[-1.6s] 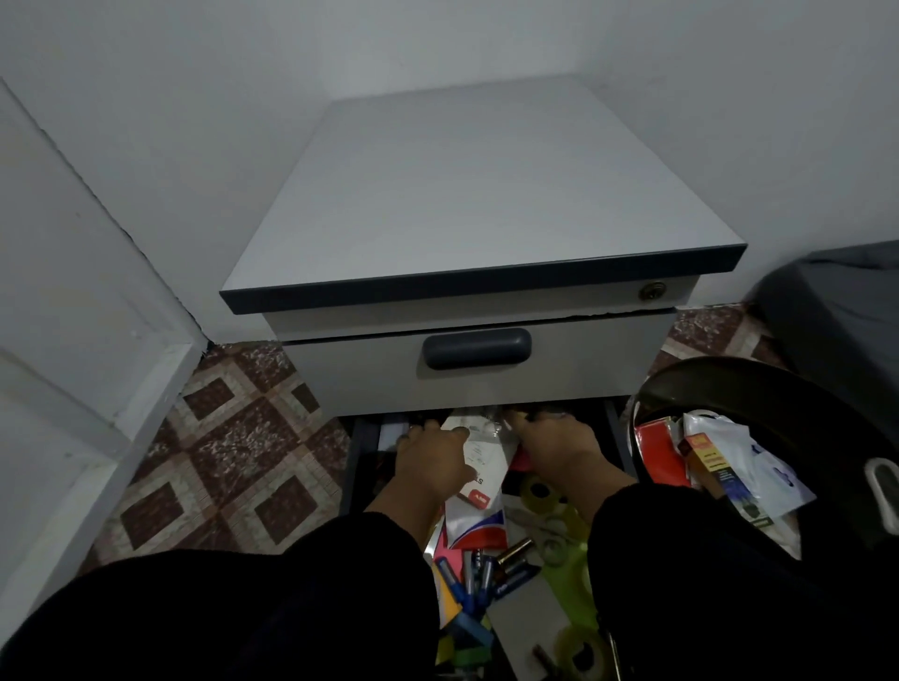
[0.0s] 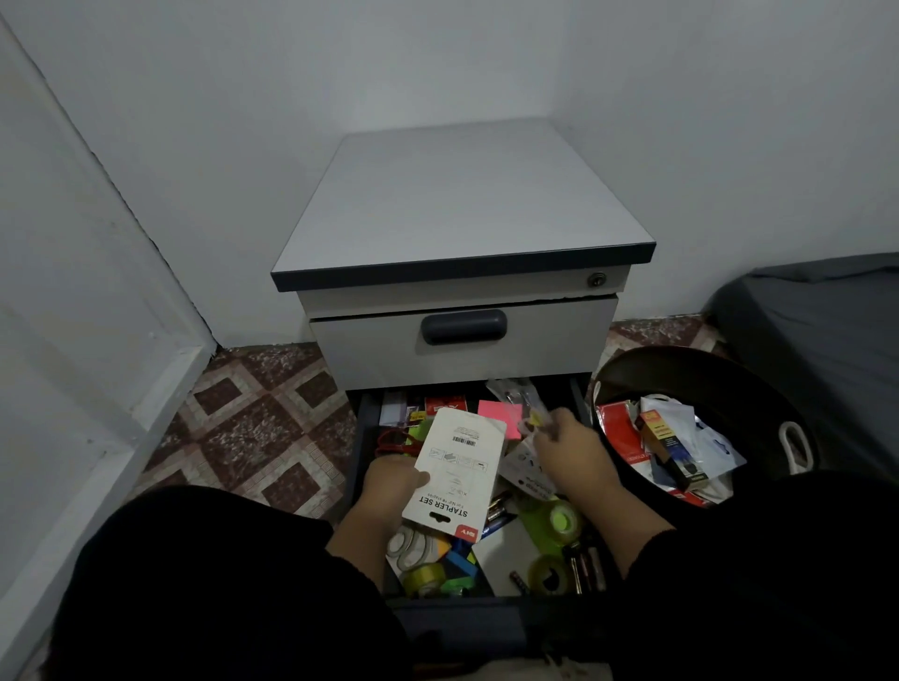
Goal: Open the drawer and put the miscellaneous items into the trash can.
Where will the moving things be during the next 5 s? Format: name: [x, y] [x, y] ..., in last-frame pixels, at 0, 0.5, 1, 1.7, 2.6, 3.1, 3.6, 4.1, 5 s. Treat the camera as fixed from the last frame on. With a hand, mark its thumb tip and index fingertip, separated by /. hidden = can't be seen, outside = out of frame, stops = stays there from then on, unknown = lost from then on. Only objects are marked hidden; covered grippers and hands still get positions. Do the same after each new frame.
white stapler set card: [457, 470] [450, 471] [465, 462] [636, 425] [638, 409] stops
clear printed blister pack: [523, 435] [518, 463] [533, 409] [686, 365] [688, 446] stops
small yellow-edged clear blister: hidden hidden hidden hidden hidden [458, 560] [464, 526] [481, 490] [481, 481]
yellowish tape roll: [424, 579] [424, 579] [424, 579] hidden hidden [463, 538] stops
left hand: [426, 480]/[427, 475] [424, 477]/[427, 470] [433, 471]/[437, 467] [610, 415]/[615, 420] [430, 580]/[409, 562] [443, 552]/[437, 556] [449, 501]/[439, 513] [412, 442]/[407, 422] [401, 440]/[398, 435]
right hand: [540, 431]/[543, 428] [533, 473]/[535, 444] [555, 430]/[558, 420] [704, 395]/[709, 380] [524, 588]/[544, 569] [499, 544]/[517, 540] [480, 535]/[483, 510] [501, 496]/[501, 481] [497, 483]/[500, 476]

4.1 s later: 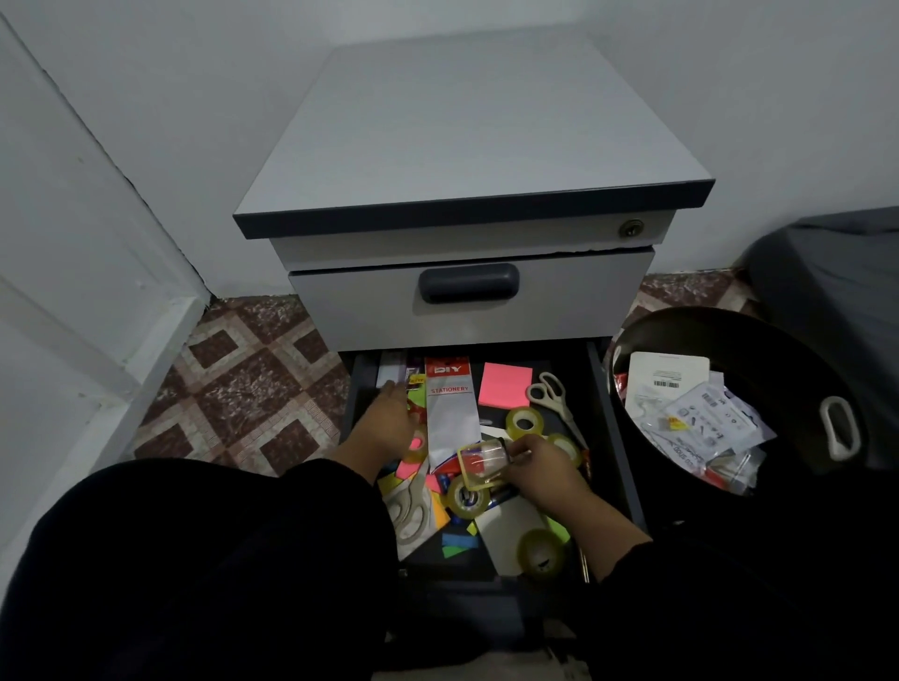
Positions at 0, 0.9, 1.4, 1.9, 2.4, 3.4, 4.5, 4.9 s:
red and white DIY stationery packet: [452, 409] [452, 409] [452, 409] [452, 409] [470, 416] [709, 361] [723, 411] [723, 411]
small yellow-edged clear blister: [485, 463] [485, 457] [475, 448] [469, 459] [487, 440] [740, 376] [736, 439] [736, 439]
purple and clear packaging: [395, 371] [405, 387] [411, 394] [408, 390] [406, 387] [657, 400] [667, 413] [667, 413]
small cream-handled scissors: [407, 511] [407, 511] [407, 511] [407, 511] [407, 511] [407, 511] [407, 511] [424, 534]
left hand: [411, 409]/[405, 387] [399, 406]/[396, 399] [405, 419]/[411, 405] [452, 415]/[414, 400] [421, 404]/[384, 390] [662, 401]/[662, 386] [413, 514]/[398, 518] [419, 550]/[412, 517]
right hand: [506, 469]/[506, 452] [502, 455]/[506, 448] [499, 441]/[500, 434] [491, 453]/[490, 447] [499, 435]/[506, 447] [769, 375]/[769, 378] [550, 477]/[552, 477] [528, 552]/[540, 523]

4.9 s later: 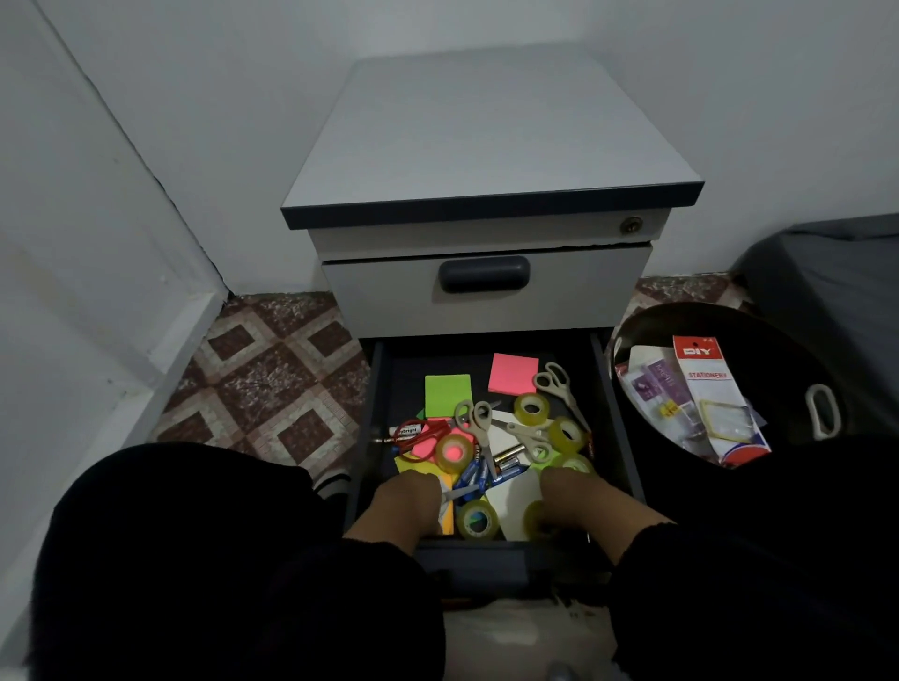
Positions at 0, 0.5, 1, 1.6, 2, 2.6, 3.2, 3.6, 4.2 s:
white-backed sticky note pad: [506, 441] [506, 441] [506, 441] [506, 441] [506, 441] [518, 438] [528, 401] [503, 414] [494, 457]
left hand: [434, 519]/[427, 490] [434, 481]/[432, 471] [435, 477]/[435, 472] [436, 479]/[436, 474] [435, 478]/[435, 473] [435, 481]/[436, 473] [436, 483]/[436, 475] [437, 483]/[435, 475] [443, 486]/[447, 470]
right hand: [535, 520]/[546, 496] [520, 458]/[536, 471] [551, 453]/[547, 436] [508, 451]/[525, 447] [529, 452]/[545, 416] [536, 444]/[546, 427] [553, 389]/[557, 390] [526, 401]/[529, 402] [504, 477]/[516, 467]

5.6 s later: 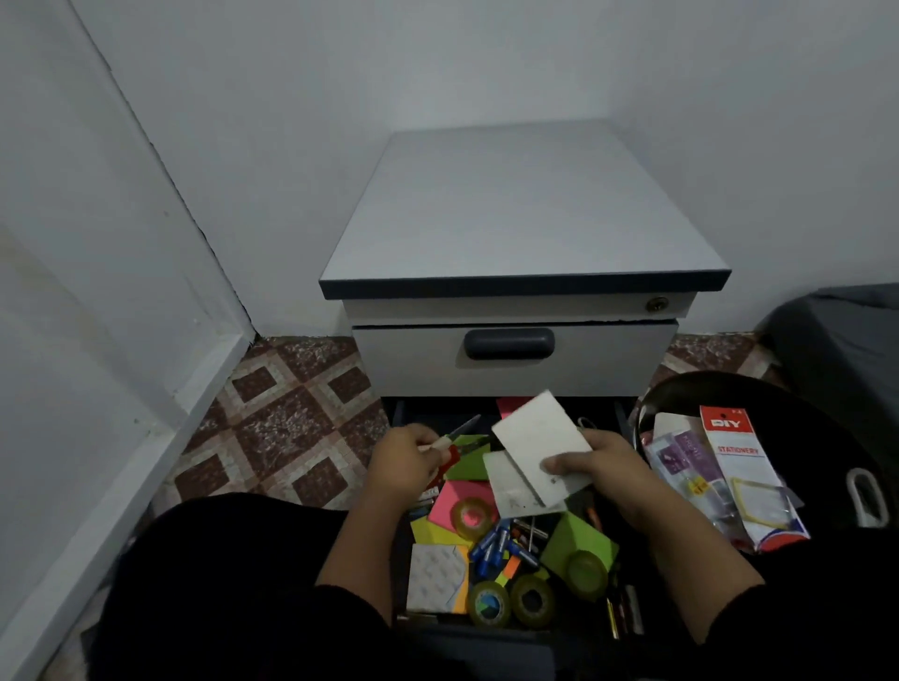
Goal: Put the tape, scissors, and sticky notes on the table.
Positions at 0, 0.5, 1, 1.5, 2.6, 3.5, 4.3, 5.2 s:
red-handled scissors: [448, 449] [452, 233] hidden hidden hidden [469, 194] stops
small cream-handled scissors: [440, 442] [430, 252] [472, 187] [474, 179] [469, 167] [470, 183] stops
white-backed sticky note pad: [544, 445] [605, 216] [575, 173] [557, 176] [555, 168] [561, 176] stops
white sticky note pad: [520, 486] [538, 248] [530, 196] [524, 186] stops
left hand: [444, 447]/[440, 443] [418, 223]/[435, 237] [461, 174]/[455, 196] [465, 182]/[448, 184] [483, 184]/[468, 182] [461, 353]/[474, 356] [460, 463]/[440, 452] [435, 457]/[444, 458]
right hand: [545, 468]/[543, 454] [593, 226]/[606, 207] [571, 177]/[596, 170] [560, 160]/[586, 160] [542, 183]/[533, 163] [545, 381]/[544, 386] [538, 426]/[550, 420] [521, 421]/[525, 419]

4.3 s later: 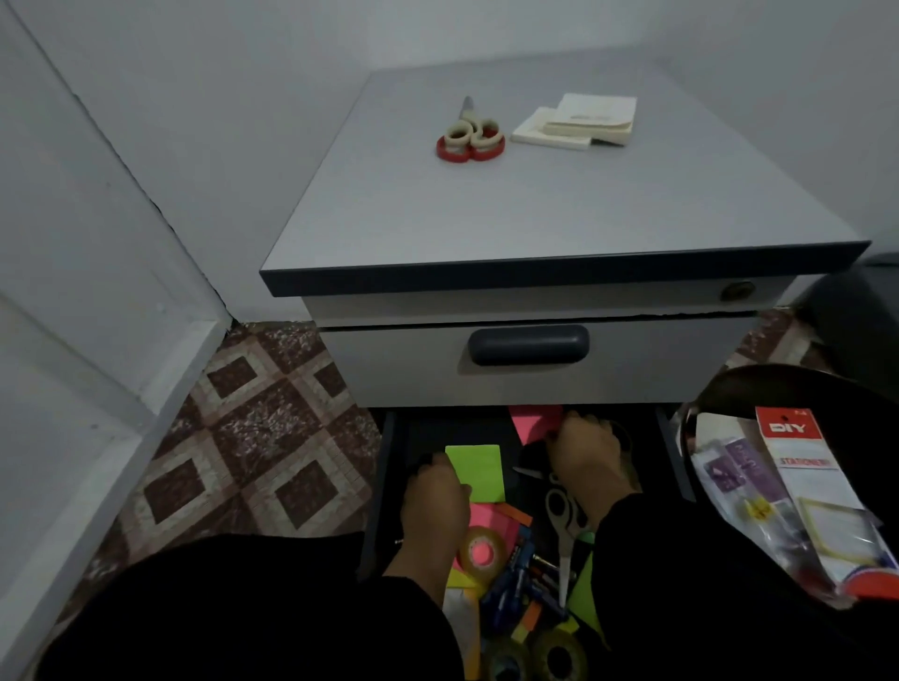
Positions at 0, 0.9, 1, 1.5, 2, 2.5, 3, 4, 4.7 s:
green sticky note pad: [476, 472] [463, 466] [458, 451] [518, 503] [517, 503] [517, 503] [517, 503] [537, 449] [632, 104]
pink sticky note pad: [535, 423] [517, 428] [525, 438] [559, 527] [559, 527] [559, 527] [559, 527] [569, 493] [630, 167]
yellowish tape roll: [566, 452] [566, 452] [566, 452] [566, 452] [575, 459] [464, 535] [520, 542] [493, 453] [461, 174]
yellowish tape roll: hidden hidden hidden hidden hidden [477, 563] hidden hidden [406, 163]
left hand: [465, 481]/[441, 468] [434, 475]/[445, 477] [432, 466]/[440, 459] [484, 511]/[489, 496] [456, 495]/[469, 497] [432, 487]/[447, 480] [501, 540]/[500, 507] [494, 492]/[488, 468] [453, 163]/[443, 155]
right hand: [557, 434]/[572, 425] [538, 430]/[542, 427] [543, 441]/[545, 432] [602, 486]/[599, 464] [575, 484]/[579, 460] [499, 556]/[481, 517] [571, 511]/[575, 495] [569, 465]/[564, 454] [659, 107]/[660, 104]

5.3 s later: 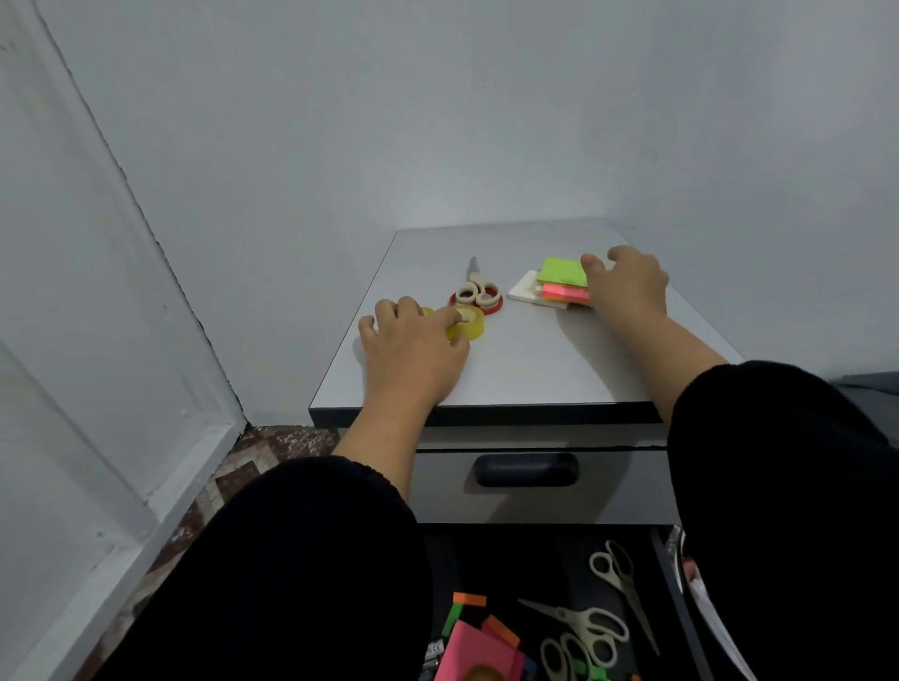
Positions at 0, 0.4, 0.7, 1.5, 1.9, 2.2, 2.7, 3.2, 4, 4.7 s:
cream-handled scissors: [620, 580] [620, 580] [620, 580] [619, 589] [568, 575] [544, 610] [562, 603] [578, 590] [575, 596] [581, 573]
cream-handled scissors: [586, 625] [586, 625] [586, 625] [586, 625] [586, 625] [586, 625] [591, 676] [597, 659] [593, 656] [579, 650]
left hand: [459, 322]/[454, 306] [460, 319]/[453, 296] [457, 363]/[455, 350] [475, 631]/[492, 596] [462, 631]/[480, 605] [473, 657]/[483, 630] [440, 640]/[449, 640] outside outside outside
right hand: [590, 253]/[603, 267] [611, 288]/[605, 277] [606, 453]/[590, 445] [627, 625]/[621, 628] [612, 620]/[607, 606] [588, 627]/[588, 607] [582, 646]/[602, 630] [587, 641]/[610, 641] [588, 647]/[608, 641] [609, 625]/[605, 613]

